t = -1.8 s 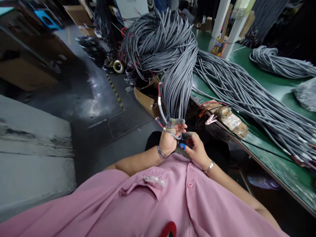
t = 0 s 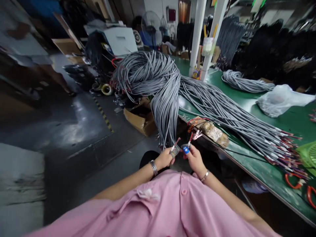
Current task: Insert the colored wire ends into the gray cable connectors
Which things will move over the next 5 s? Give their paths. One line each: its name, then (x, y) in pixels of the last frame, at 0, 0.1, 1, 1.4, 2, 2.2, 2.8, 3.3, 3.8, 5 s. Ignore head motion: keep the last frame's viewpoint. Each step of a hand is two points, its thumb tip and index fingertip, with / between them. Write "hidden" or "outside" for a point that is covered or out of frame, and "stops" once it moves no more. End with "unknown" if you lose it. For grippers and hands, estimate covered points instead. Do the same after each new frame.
gray cable with colored wire ends: (173, 149) (174, 147) (177, 142) (184, 147) (182, 147) (180, 146) (180, 146) (181, 148) (180, 147) (178, 145)
left hand: (181, 152)/(178, 159) (178, 148)/(177, 156) (186, 143)/(188, 148) (191, 153)/(189, 154) (190, 151)/(187, 154) (188, 148)/(186, 152) (188, 148)/(185, 152) (189, 151)/(186, 155) (188, 149)/(185, 153) (185, 147)/(183, 150)
right hand: (184, 151)/(183, 151) (183, 151)/(181, 151) (191, 151)/(189, 151) (191, 149)/(191, 149) (191, 148)/(190, 148) (190, 147)/(190, 149) (191, 147)/(192, 151) (188, 148)/(188, 150) (191, 147)/(190, 149) (188, 150)/(189, 151)

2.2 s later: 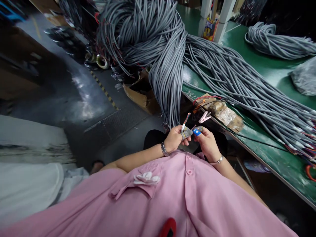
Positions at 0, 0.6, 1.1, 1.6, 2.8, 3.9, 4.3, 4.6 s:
gray cable with colored wire ends: (183, 128) (183, 129) (184, 131) (183, 130) (180, 127) (191, 122) (191, 122) (190, 124)
left hand: (192, 132)/(190, 135) (192, 132)/(189, 135) (193, 135)/(190, 138) (192, 133)/(188, 136) (189, 131)/(187, 133) (198, 130)/(195, 130) (199, 129)/(196, 130) (197, 131)/(194, 132)
right hand: (195, 131)/(195, 132) (196, 130)/(197, 134) (192, 131)/(193, 133) (196, 130)/(195, 132) (192, 133)/(193, 134) (211, 115)/(202, 119) (212, 114)/(202, 118) (215, 115)/(202, 119)

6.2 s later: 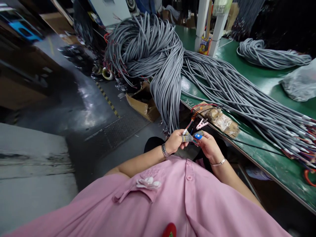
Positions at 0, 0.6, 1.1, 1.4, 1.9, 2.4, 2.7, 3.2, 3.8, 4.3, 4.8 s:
left hand: (193, 138)/(188, 140) (196, 135)/(192, 135) (195, 137)/(191, 138) (194, 133)/(192, 136) (195, 133)/(191, 136) (194, 133)/(191, 135) (195, 133)/(192, 136) (193, 136)/(190, 138) (195, 140)/(191, 142) (194, 133)/(192, 136) (196, 133)/(192, 137)
right hand: (197, 135)/(198, 137) (209, 120)/(202, 124) (210, 121)/(201, 126) (207, 122)/(201, 125) (210, 121)/(201, 125) (207, 122)/(201, 125) (205, 122)/(200, 126) (211, 123)/(200, 127) (194, 136)/(194, 137) (210, 122)/(201, 126) (208, 120)/(200, 124)

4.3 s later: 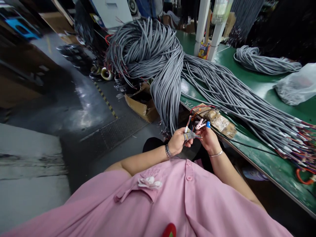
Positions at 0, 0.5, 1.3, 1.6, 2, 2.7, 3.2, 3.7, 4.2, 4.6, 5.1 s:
left hand: (193, 133)/(191, 136) (195, 134)/(191, 137) (193, 132)/(191, 133) (193, 132)/(191, 134) (193, 134)/(191, 135) (191, 134)/(188, 136) (192, 140)/(190, 140) (192, 137)/(188, 139) (190, 136)/(187, 138) (190, 135)/(187, 136) (193, 133)/(190, 133)
right hand: (209, 123)/(200, 127) (206, 121)/(199, 124) (208, 123)/(200, 126) (207, 122)/(199, 127) (210, 121)/(200, 126) (195, 133)/(194, 134) (193, 137)/(193, 136) (194, 135)/(194, 136) (202, 132)/(200, 135) (201, 132)/(199, 133) (207, 121)/(199, 126)

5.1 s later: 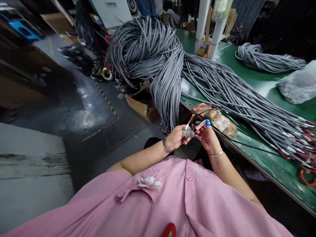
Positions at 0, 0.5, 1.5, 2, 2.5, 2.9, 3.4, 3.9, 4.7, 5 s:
gray cable with colored wire ends: (187, 128) (189, 128) (186, 130) (185, 131) (185, 127) (185, 126) (185, 127) (183, 131) (185, 136) (183, 135)
left hand: (193, 133)/(190, 133) (195, 134)/(192, 135) (194, 131)/(190, 135) (193, 133)/(189, 135) (191, 132)/(189, 132) (191, 131)/(189, 130) (190, 130)/(189, 131) (189, 135)/(187, 136) (194, 141)/(190, 143) (193, 138)/(190, 140)
right hand: (207, 120)/(200, 126) (205, 121)/(200, 124) (205, 123)/(200, 126) (208, 123)/(200, 126) (206, 123)/(201, 126) (206, 123)/(200, 127) (207, 122)/(201, 126) (205, 131)/(197, 134) (197, 140)/(196, 137) (197, 139)/(196, 140)

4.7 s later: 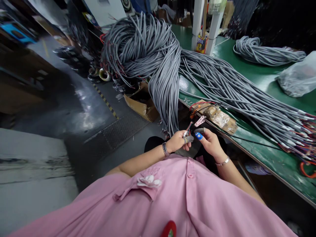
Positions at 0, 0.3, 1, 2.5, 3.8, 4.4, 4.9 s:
gray cable with colored wire ends: (185, 134) (183, 132) (178, 132) (185, 126) (186, 126) (183, 126) (185, 125)
left hand: (194, 138)/(191, 140) (193, 135)/(190, 137) (188, 133)/(187, 136) (193, 130)/(192, 132) (192, 128)/(192, 132) (191, 131)/(190, 133) (192, 128)/(192, 131)
right hand: (197, 137)/(196, 134) (197, 137)/(196, 137) (192, 131)/(193, 134) (206, 118)/(201, 121) stops

